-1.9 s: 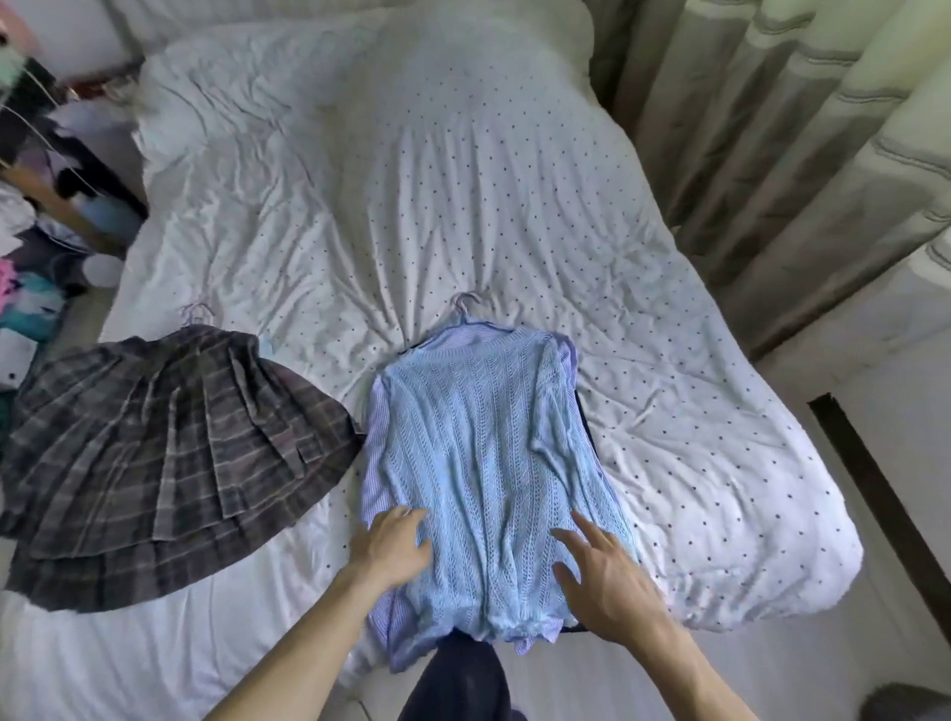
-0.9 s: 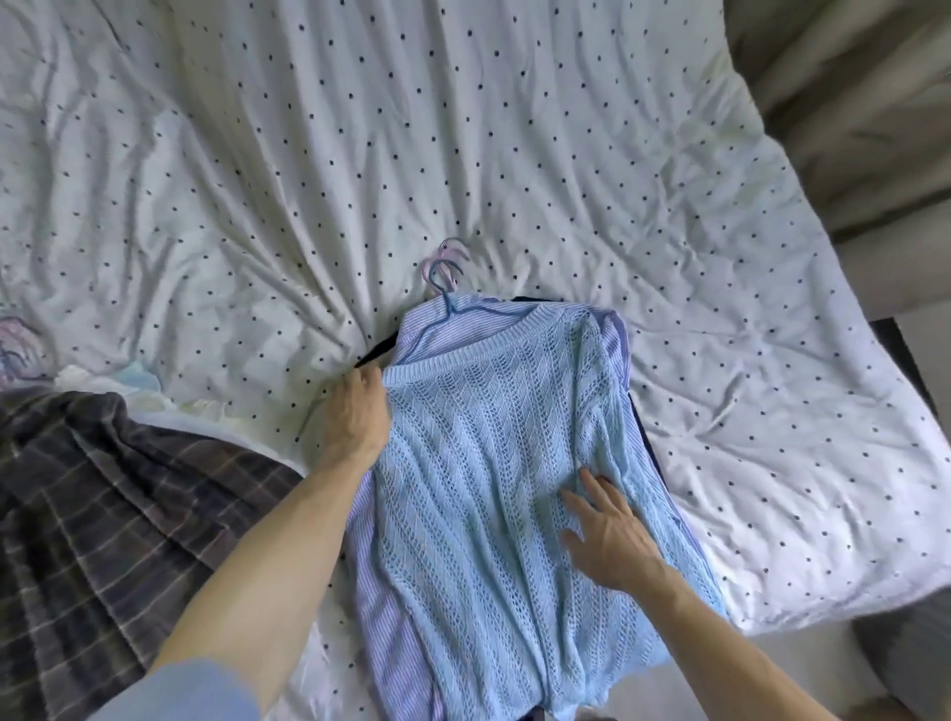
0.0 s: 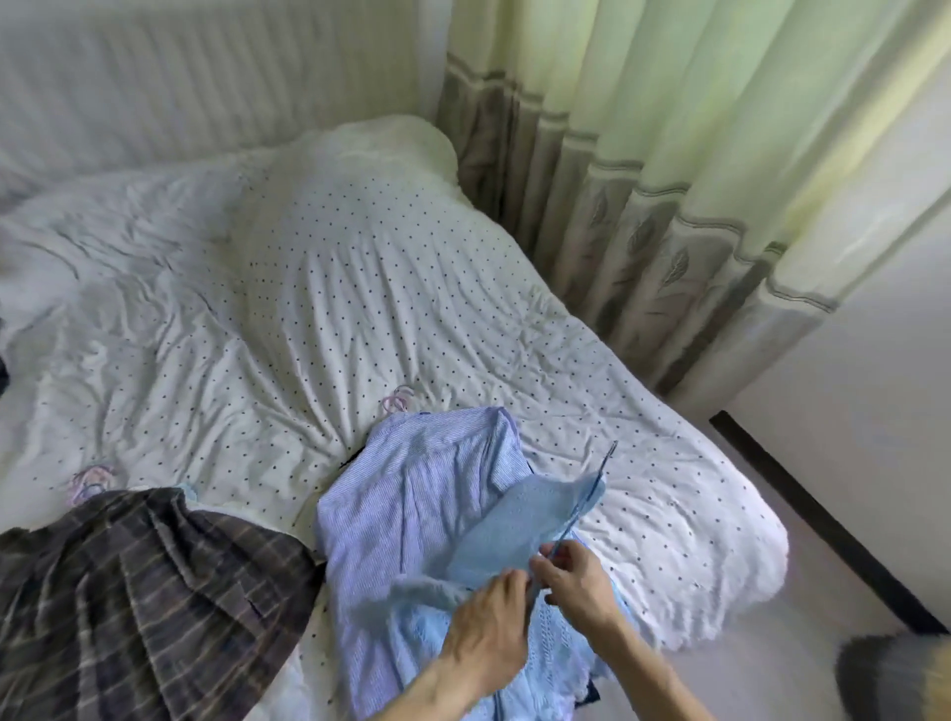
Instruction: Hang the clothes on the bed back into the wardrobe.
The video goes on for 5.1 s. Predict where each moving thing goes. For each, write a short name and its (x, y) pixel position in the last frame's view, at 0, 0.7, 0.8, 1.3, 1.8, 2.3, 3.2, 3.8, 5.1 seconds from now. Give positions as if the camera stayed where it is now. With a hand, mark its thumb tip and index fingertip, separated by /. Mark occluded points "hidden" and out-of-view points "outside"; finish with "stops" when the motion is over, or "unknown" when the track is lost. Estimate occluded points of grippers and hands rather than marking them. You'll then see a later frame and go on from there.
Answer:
light blue knit sweater on hanger: (513, 572) outside outside outside hidden outside hidden hidden hidden
left hand: (520, 599)/(523, 592) outside unknown
right hand: (535, 567)/(541, 565) outside unknown

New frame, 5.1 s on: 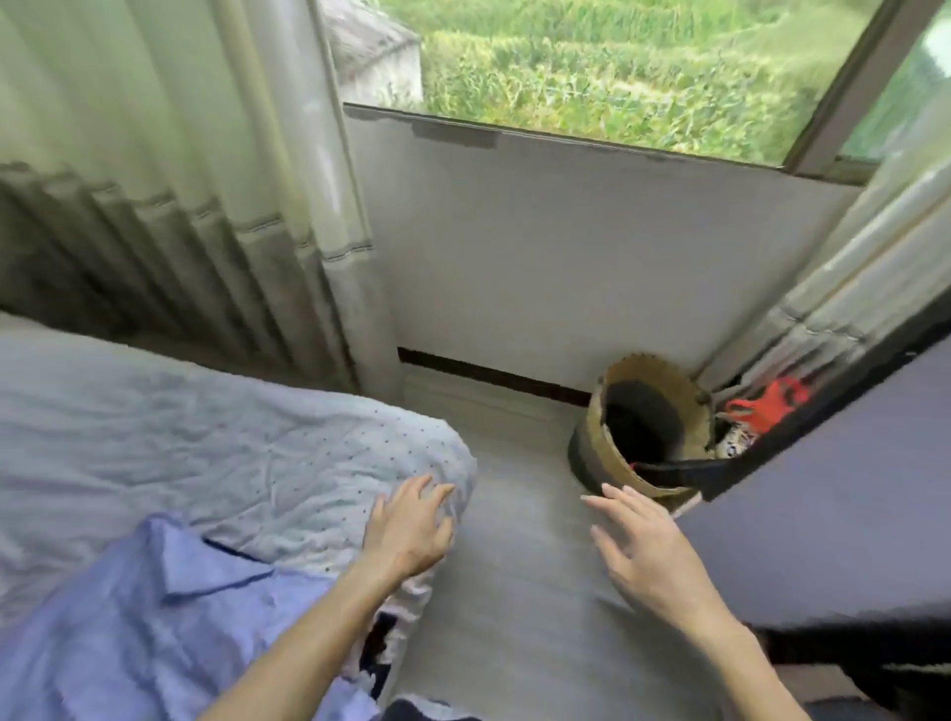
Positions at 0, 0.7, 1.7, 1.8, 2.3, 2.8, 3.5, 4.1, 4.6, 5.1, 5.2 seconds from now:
blue striped shirt on hanger: (163, 632) (163, 632) (163, 632) outside outside outside (545, 660) outside outside outside outside
left hand: (449, 516)/(451, 483) outside outside outside outside outside/(2, 714) (635, 524)/(671, 504) outside outside unknown
right hand: (588, 526)/(579, 493) (202, 678)/(176, 659) (158, 661)/(151, 633) (173, 669)/(167, 639) (87, 675)/(119, 655) (68, 668)/(77, 675) (743, 661)/(700, 661) outside outside unknown

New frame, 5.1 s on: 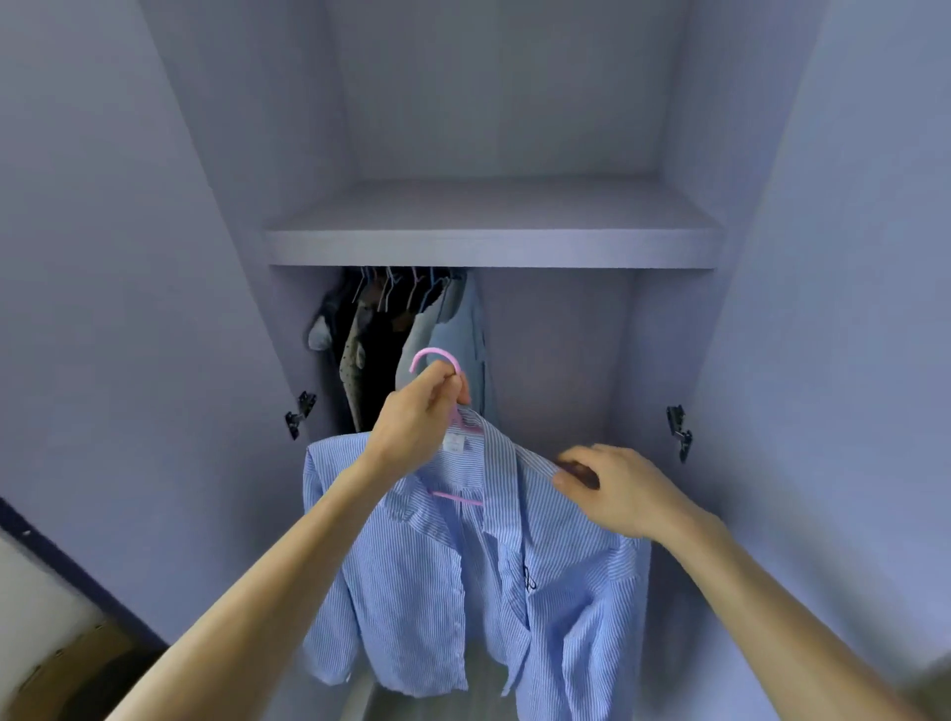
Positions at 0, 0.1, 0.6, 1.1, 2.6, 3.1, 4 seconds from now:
blue striped shirt on hanger: (490, 572) (501, 565) (512, 582) (481, 503) (441, 374) stops
left hand: (451, 379)/(460, 400) (458, 372)/(464, 391) (464, 444)/(471, 427) (277, 377)/(265, 322) (255, 526)/(234, 493) outside unknown
right hand: (557, 474)/(560, 475) (600, 487)/(608, 502) (557, 572)/(560, 580) (494, 430)/(498, 438) (410, 460)/(394, 446) outside unknown

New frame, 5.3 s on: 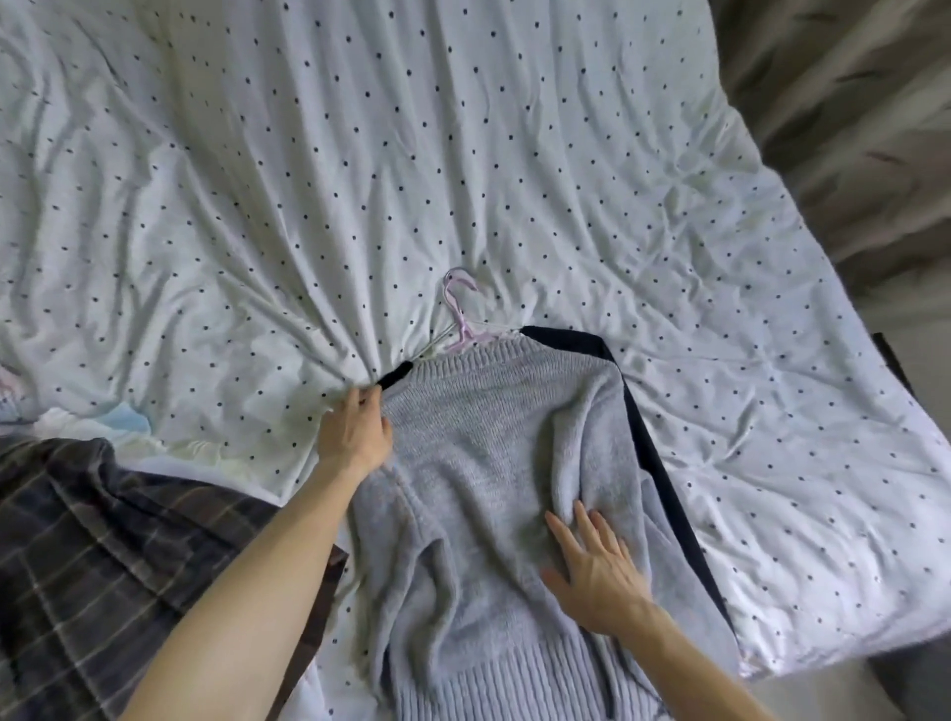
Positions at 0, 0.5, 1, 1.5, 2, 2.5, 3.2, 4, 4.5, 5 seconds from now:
gray knit cardigan on hanger: (505, 520) (506, 536) (544, 593) outside outside outside outside outside outside outside
left hand: (385, 416)/(374, 386) (397, 471)/(377, 482) outside unknown
right hand: (543, 561)/(551, 505) (525, 539)/(558, 493) outside unknown

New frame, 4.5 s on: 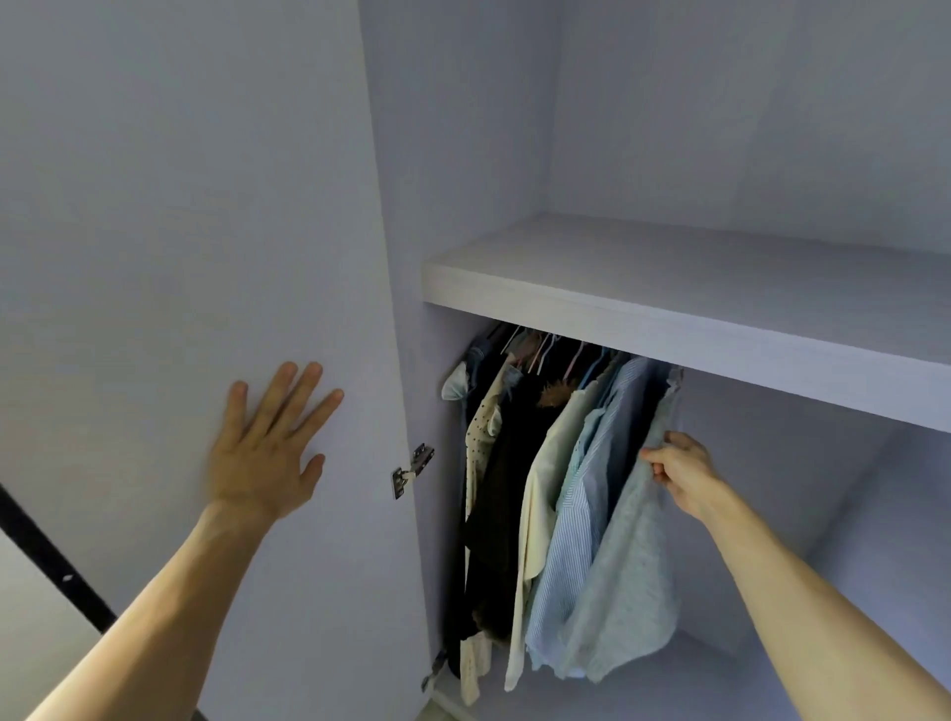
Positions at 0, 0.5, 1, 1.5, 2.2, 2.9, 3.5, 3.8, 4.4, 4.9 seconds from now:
gray knit cardigan on hanger: (632, 557) (614, 530) (606, 533) stops
left hand: (318, 453)/(331, 388) (316, 446)/(328, 386) (327, 512)/(331, 435) outside unknown
right hand: (643, 459)/(661, 439) (615, 445)/(616, 433) (600, 507)/(617, 486) outside unknown

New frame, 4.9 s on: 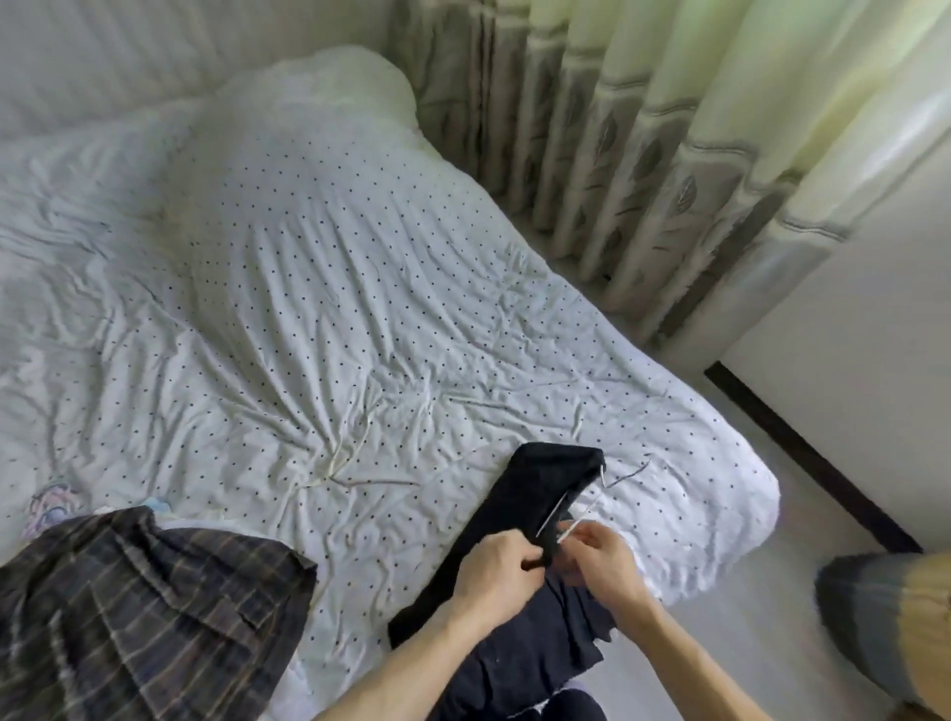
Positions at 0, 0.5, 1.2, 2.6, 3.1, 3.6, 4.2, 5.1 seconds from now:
black long-sleeved top on hanger: (513, 595) outside outside hidden hidden hidden hidden hidden
left hand: (543, 563)/(533, 569) outside unknown
right hand: (572, 552)/(560, 551) outside unknown

